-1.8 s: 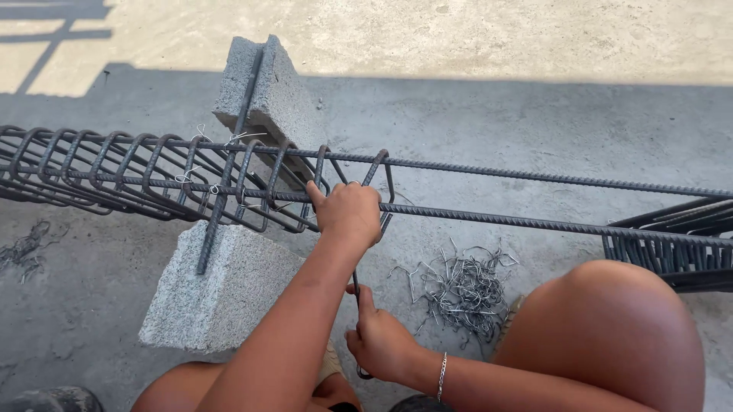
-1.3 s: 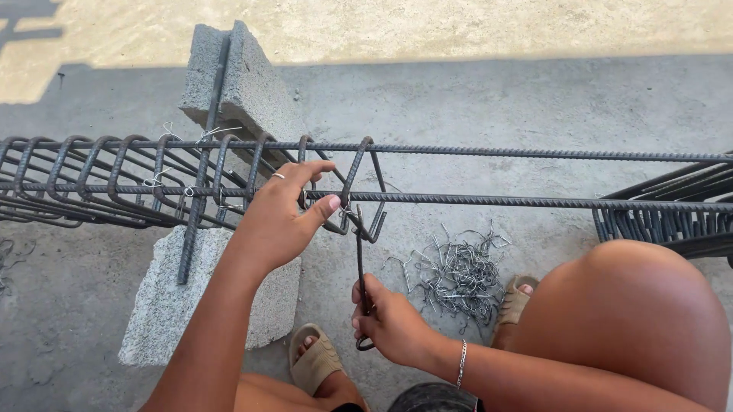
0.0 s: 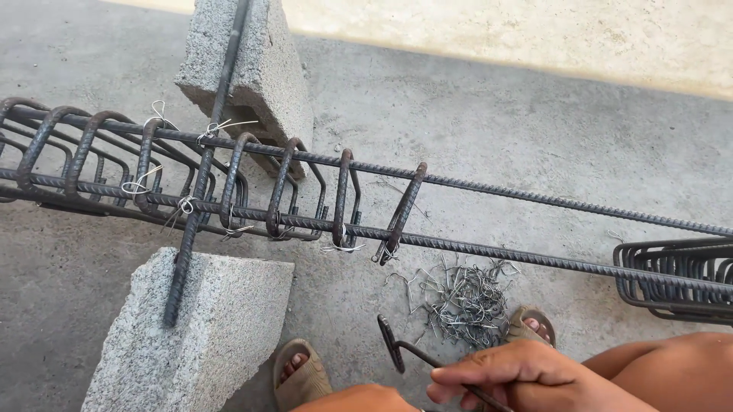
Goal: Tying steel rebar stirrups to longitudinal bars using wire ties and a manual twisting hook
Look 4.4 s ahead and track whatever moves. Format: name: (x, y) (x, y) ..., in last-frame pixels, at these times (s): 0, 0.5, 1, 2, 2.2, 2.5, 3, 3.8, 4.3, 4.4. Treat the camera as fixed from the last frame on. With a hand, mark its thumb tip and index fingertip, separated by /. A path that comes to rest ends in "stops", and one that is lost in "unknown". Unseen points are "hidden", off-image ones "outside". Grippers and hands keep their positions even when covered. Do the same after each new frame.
steel twisting hook with loop handle: (441, 368) (420, 354) (434, 329) (465, 279) (532, 255) (460, 282) (442, 278) (497, 260) (481, 272) (480, 272)
right hand: (510, 392)/(444, 381) outside unknown

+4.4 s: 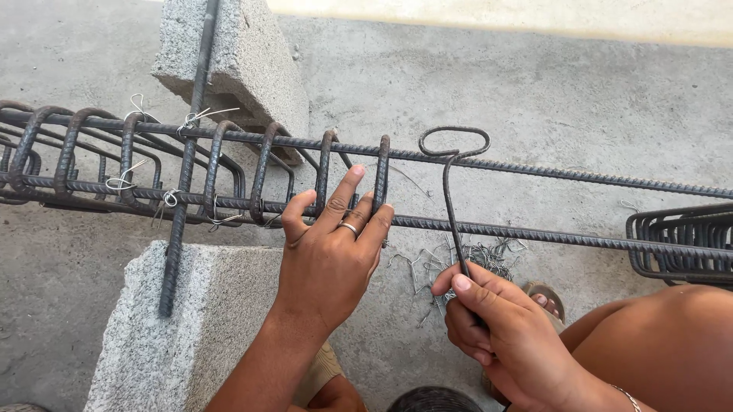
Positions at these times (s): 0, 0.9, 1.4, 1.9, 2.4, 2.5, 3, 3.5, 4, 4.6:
steel twisting hook with loop handle: (457, 238) (449, 241) (450, 246) (449, 243) (447, 242) (447, 242) (446, 243) (448, 241) (438, 242) (435, 247)
rectangular rebar stirrup: (381, 185) (381, 184) (368, 194) stops
rectangular rebar stirrup: (330, 174) (330, 174) (327, 186) (326, 182) (326, 175) (326, 174) (325, 181) (314, 181) stops
rectangular rebar stirrup: (277, 175) (277, 175) (277, 175) (277, 175) (277, 175) (277, 175) (277, 175) (277, 175) (255, 180) (252, 167)
left hand: (381, 228)/(386, 208) (368, 230)/(386, 186) (323, 185)/(307, 152) (317, 186)/(309, 152) (327, 176)/(320, 151) (328, 177)/(323, 150) (328, 181)/(319, 151) (237, 200)/(241, 171) (248, 214)/(251, 162) (305, 236)/(322, 188)
right hand: (464, 274)/(437, 289) (453, 280)/(431, 292) (456, 283)/(432, 292) (456, 285)/(431, 291) (449, 291)/(429, 293) (451, 290)/(429, 292) (455, 289)/(432, 294) (456, 282)/(429, 291) (439, 288)/(414, 277) (437, 298)/(412, 281)

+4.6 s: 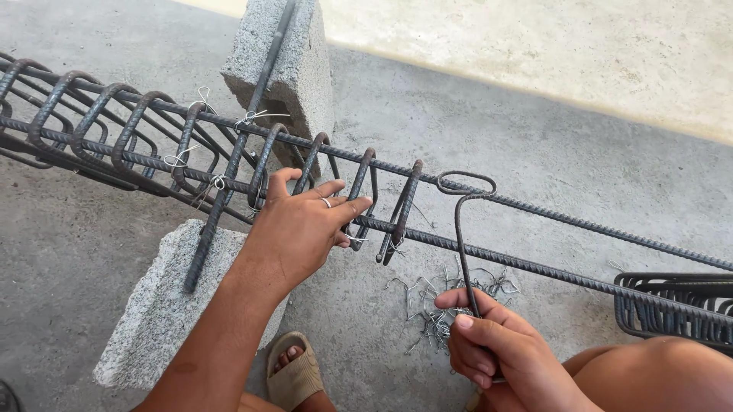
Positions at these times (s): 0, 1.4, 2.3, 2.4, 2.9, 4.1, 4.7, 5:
steel twisting hook with loop handle: (465, 272) (465, 273) (467, 273) (466, 274) (465, 273) (540, 280) (679, 327) outside
left hand: (341, 243)/(364, 202) (350, 255)/(366, 214) (394, 253)/(402, 207) (395, 252)/(403, 206) (402, 257)/(403, 207) (377, 256)/(384, 207) (365, 252)/(370, 201) (367, 256)/(371, 202)
right hand: (462, 320)/(438, 301) (463, 321)/(438, 306) (463, 322)/(440, 308) (462, 322)/(439, 308) (465, 315)/(438, 307) (553, 349)/(520, 323) (677, 307)/(710, 306) (718, 303)/(707, 311)

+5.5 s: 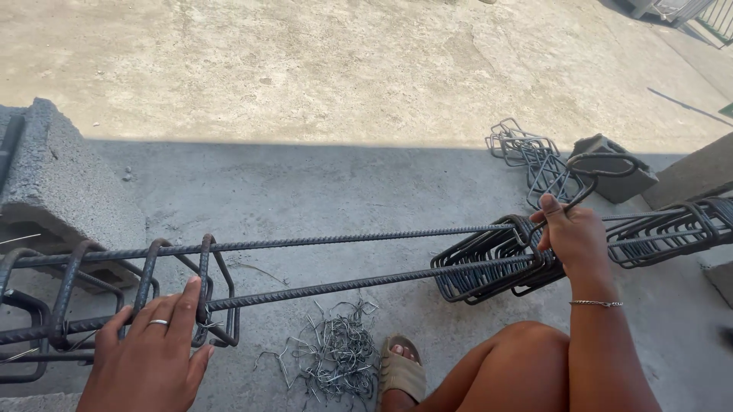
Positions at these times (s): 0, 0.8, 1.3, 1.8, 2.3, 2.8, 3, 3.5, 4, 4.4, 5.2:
steel twisting hook with loop handle: (573, 203) (571, 197) (562, 198) (570, 199) (598, 199) (575, 191) (567, 187) (558, 184) (552, 183) (567, 188) (528, 188)
rectangular rebar stirrup: (487, 254) (488, 247) (485, 247) (477, 252) (483, 241) (474, 246) (473, 246) (477, 247) (478, 247) (474, 243) (443, 244)
left hand: (203, 350)/(192, 285) (210, 358)/(195, 285) (206, 354)/(188, 285) (206, 352)/(187, 283) (207, 352)/(188, 284) (207, 350)/(187, 284) (205, 351)/(186, 285) (206, 349)/(184, 284) (209, 349)/(189, 282) (211, 347)/(190, 281) (218, 343)/(196, 276)
right hand: (551, 189)/(540, 215) (551, 195)/(542, 212) (545, 196)/(540, 212) (546, 195)/(543, 212) (588, 182)/(572, 199) (565, 179)/(555, 195) (558, 177)/(548, 192) (538, 182)/(533, 200) (532, 184)/(527, 199) (551, 176)/(543, 196) (512, 173)/(509, 198)

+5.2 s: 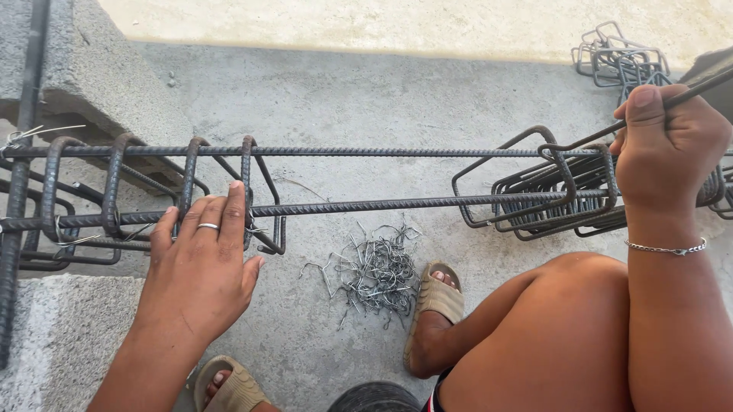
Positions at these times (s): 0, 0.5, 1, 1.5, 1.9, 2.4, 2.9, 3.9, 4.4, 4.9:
steel twisting hook with loop handle: (659, 105) (589, 106) (540, 115) (518, 126) (486, 164) (360, 318) (313, 336) (276, 317) (274, 322) (281, 313)
rectangular rebar stirrup: (126, 192) (126, 192) (126, 192) (126, 192) (126, 192) (126, 192) (126, 192) (141, 221) (144, 225) (154, 223)
rectangular rebar stirrup: (515, 179) (458, 183) (422, 193) (402, 193) (390, 208) (362, 237) stops
left hand: (255, 261)/(232, 191) (260, 260)/(240, 187) (261, 261)/(239, 190) (262, 263)/(241, 191) (129, 218)/(117, 161) outside/(249, 223) (124, 266)/(151, 245) (127, 248)/(136, 230) (156, 200)/(124, 167) (151, 203)/(137, 164)
right hand: (638, 83)/(623, 120) (550, 92)/(551, 126) (489, 111)/(492, 137) (472, 123)/(476, 145) (450, 170)/(441, 152) (366, 315)/(385, 314) (351, 385)/(340, 387) (295, 362)/(285, 378) (276, 371)/(269, 386) (281, 369)/(276, 382)

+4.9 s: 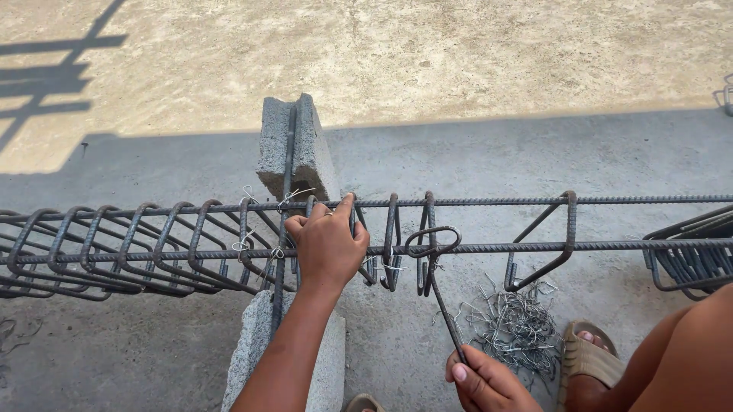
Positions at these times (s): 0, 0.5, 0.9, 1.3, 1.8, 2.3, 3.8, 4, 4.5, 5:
steel twisting hook with loop handle: (448, 318) (487, 246) (444, 255) (450, 247) (453, 247) (455, 251) (536, 252) (535, 253) (533, 248) (517, 246)
rectangular rebar stirrup: (361, 237) (364, 236) (358, 210) stops
left hand: (356, 223)/(346, 196) (368, 239)/(365, 205) (385, 260)/(383, 245) (393, 256)/(392, 246) (409, 255)/(391, 208) (399, 256)/(393, 210) (320, 220)/(310, 193) (318, 220)/(311, 195) (321, 223)/(311, 194) (320, 228)/(309, 195)
right hand: (456, 368)/(450, 381) (480, 279)/(458, 282) (456, 270)/(439, 284) (454, 275)/(439, 294) (459, 272)/(440, 285) (461, 285)/(444, 296) (530, 273)/(511, 280) (530, 272)/(509, 279) (529, 272)/(509, 276) (537, 283)/(523, 261)

